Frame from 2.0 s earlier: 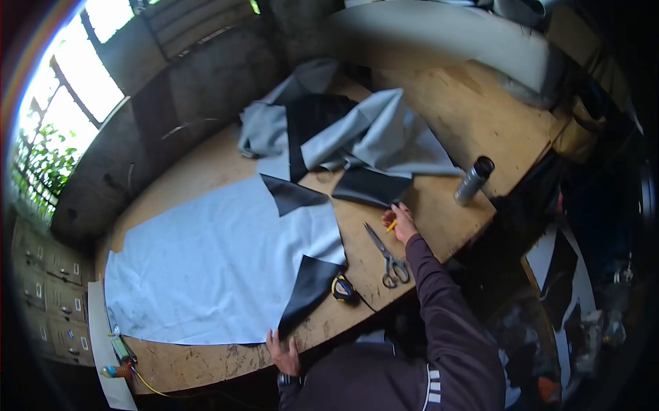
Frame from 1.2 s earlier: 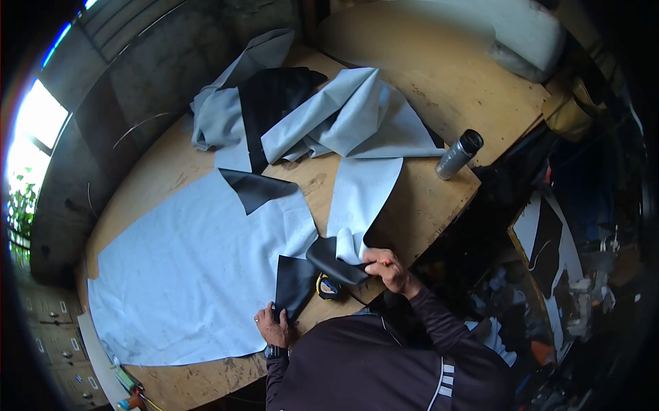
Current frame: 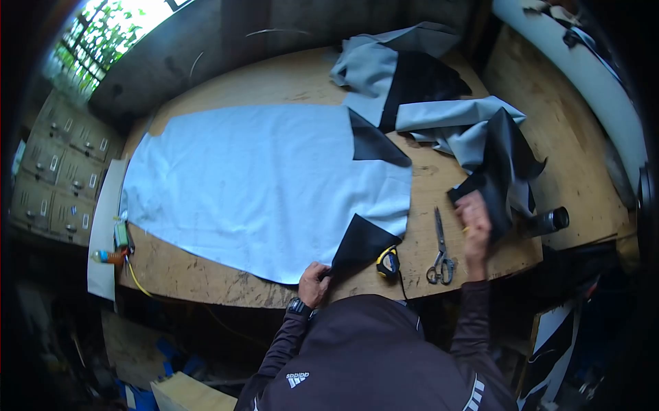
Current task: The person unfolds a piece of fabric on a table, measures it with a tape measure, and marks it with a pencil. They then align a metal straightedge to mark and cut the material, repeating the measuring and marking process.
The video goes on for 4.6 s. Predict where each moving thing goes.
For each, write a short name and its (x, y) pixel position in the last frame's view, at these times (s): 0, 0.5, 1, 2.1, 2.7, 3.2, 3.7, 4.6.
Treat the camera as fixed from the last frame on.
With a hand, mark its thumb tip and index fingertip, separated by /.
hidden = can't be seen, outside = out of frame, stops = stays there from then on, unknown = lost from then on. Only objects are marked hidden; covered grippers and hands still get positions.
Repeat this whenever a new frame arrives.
large light-blue fabric sheet with black reverse: (270, 187) (256, 184) (225, 186) (223, 185) (220, 205) (224, 183) (158, 67) (219, 212)
grey and black fabric offcut with long strip: (479, 149) (458, 137) stops
left hand: (330, 275)/(327, 267) (334, 280)/(334, 272) (203, 267)/(198, 262) (167, 229)/(164, 222) (191, 244)/(185, 243) (150, 173)/(156, 176) (57, 176)/(57, 172) (117, 245)/(120, 245)
right hand: (468, 207)/(459, 202) (399, 257)/(395, 240) (314, 285)/(309, 274) (384, 278)/(388, 270) (505, 354)/(520, 328) (449, 104)/(450, 91) outside (326, 285)/(327, 278)

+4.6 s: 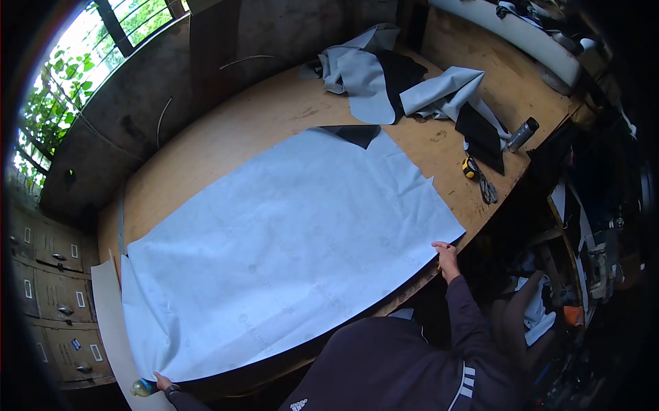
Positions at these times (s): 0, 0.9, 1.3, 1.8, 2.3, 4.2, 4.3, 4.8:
large light-blue fabric sheet with black reverse: (288, 252) (289, 259) (301, 251) (312, 250) (302, 259) (302, 259) (302, 259) (318, 250)
yellow and black tape measure: (471, 167) (471, 167) (471, 167) (471, 167) (468, 162) hidden (417, 257) (428, 262)
yellow pencil: hidden hidden hidden hidden hidden hidden (360, 79) (391, 139)
crumpled grey and black fabric piece: (371, 74) (371, 74) (371, 74) (371, 74) (371, 74) hidden (363, 58) (362, 68)
left hand: (160, 362)/(163, 360) (211, 383)/(212, 382) (215, 379)/(218, 380) (244, 371)/(235, 377) (423, 274)/(414, 266) unknown
right hand: (436, 248)/(431, 244) (465, 233)/(462, 227) (469, 234)/(465, 232) (478, 192)/(481, 195) (464, 173)/(465, 166) unknown

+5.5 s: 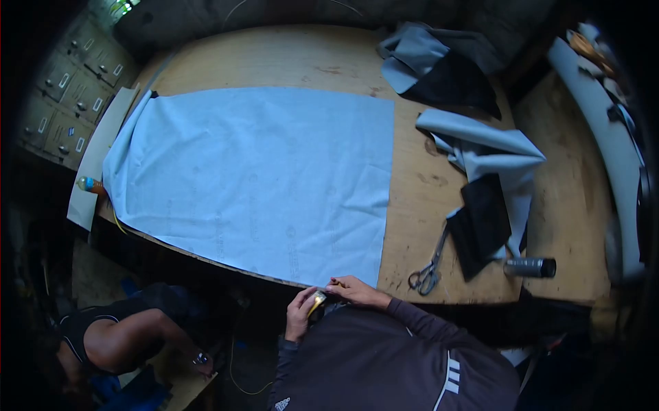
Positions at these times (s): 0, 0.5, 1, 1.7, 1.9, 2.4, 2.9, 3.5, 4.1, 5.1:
large light-blue fabric sheet with black reverse: (263, 180) (263, 180) (263, 180) (244, 189) (223, 186) (203, 185) (202, 187) (197, 192) (192, 194) (208, 198)
yellow and black tape measure: (316, 301) (312, 305) (247, 278) (172, 235) (152, 239) (138, 235) (135, 225) (134, 228) (134, 230) (146, 231)
yellow pencil: (339, 283) (355, 282) (368, 287) (383, 292) (390, 289) (394, 288) (397, 287) (401, 286) hidden hidden
left hand: (312, 296)/(315, 287) (319, 306)/(315, 294) (252, 279)/(254, 262) (174, 225)/(172, 220) (151, 229)/(151, 229) (135, 226)/(134, 229) (134, 217)/(130, 224) (133, 222)/(131, 224) (132, 226)/(132, 225) (148, 231)/(148, 225)
right hand: (330, 284)/(330, 289) (349, 283)/(346, 286) (369, 271)/(367, 256) (375, 290)/(383, 290) (379, 289)/(387, 288) (384, 286)/(390, 287) (384, 288)/(390, 289) (390, 286)/(394, 288) (394, 286)/(399, 287) (380, 293)/(383, 293)

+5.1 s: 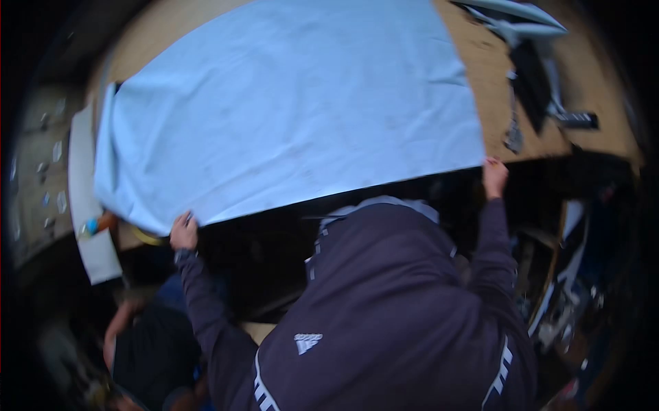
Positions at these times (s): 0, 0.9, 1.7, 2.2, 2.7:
large light-blue fabric sheet with black reverse: (293, 108) (368, 68) (564, 88) stops
yellow and black tape measure: (191, 220) (247, 195) (431, 165) (465, 168) (459, 161)
yellow pencil: hidden hidden (549, 175) (560, 156) hidden
left hand: (193, 218)/(188, 211) (248, 176)/(248, 183) (436, 168)/(433, 163) (473, 167)/(462, 168) (468, 155)/(454, 159)
right hand: (485, 160)/(486, 161) (479, 170)/(479, 174) (555, 158)/(552, 159) (559, 149)/(556, 153) (563, 151)/(559, 152)

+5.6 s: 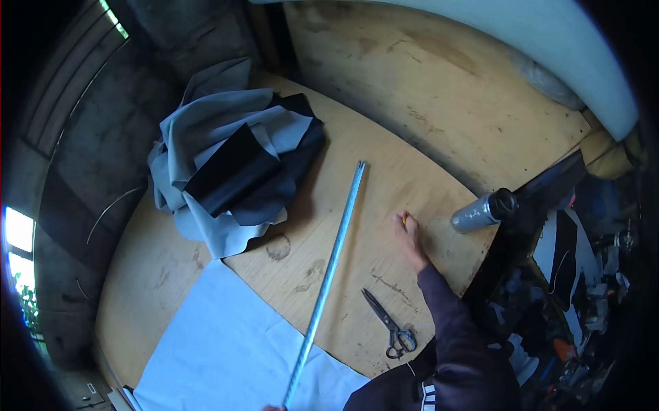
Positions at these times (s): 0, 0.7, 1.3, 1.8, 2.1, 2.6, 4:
large light-blue fabric sheet with black reverse: (227, 354) (227, 354) (227, 354) (227, 354) (227, 354) (227, 354) outside
yellow and black tape measure: hidden (235, 332) (235, 324) (235, 324) (235, 324) (278, 406) outside
yellow pencil: (405, 219) (413, 257) (414, 256) (414, 255) (414, 255) hidden hidden
left hand: (278, 400)/(277, 404) (239, 324)/(235, 330) (236, 320)/(234, 322) (238, 320)/(234, 321) (237, 319)/(233, 321) (283, 391)/(280, 393) outside
right hand: (399, 225)/(397, 229) (408, 235)/(406, 237) (408, 232)/(404, 234) (408, 232)/(405, 234) (408, 232)/(405, 233) (368, 326)/(365, 327) (360, 386)/(365, 387)

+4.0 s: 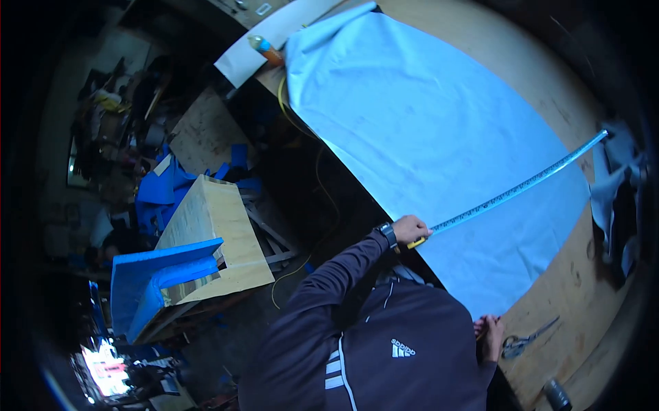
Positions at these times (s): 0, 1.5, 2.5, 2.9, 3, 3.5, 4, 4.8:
large light-blue fabric sheet with black reverse: (443, 154) (404, 124) (419, 116) (447, 146) (447, 146) (435, 152) (427, 139) (415, 119)
yellow and black tape measure: (416, 240) (431, 237) (432, 240) (451, 280) (473, 292) (537, 280) (544, 283) (524, 286)
left hand: (431, 232)/(423, 236) (299, 99)/(293, 102) (339, 135)/(336, 118) (352, 142)/(348, 122) (353, 143)/(349, 122) (334, 153)/(325, 147) (341, 156)/(338, 159) (327, 128)/(319, 114)
right hand: (490, 315)/(484, 318) (445, 218)/(438, 224) (447, 223)/(440, 228) (472, 267)/(466, 268) (495, 278)/(489, 280) (549, 264)/(544, 266) (551, 267)/(551, 265) (539, 265)/(532, 273)

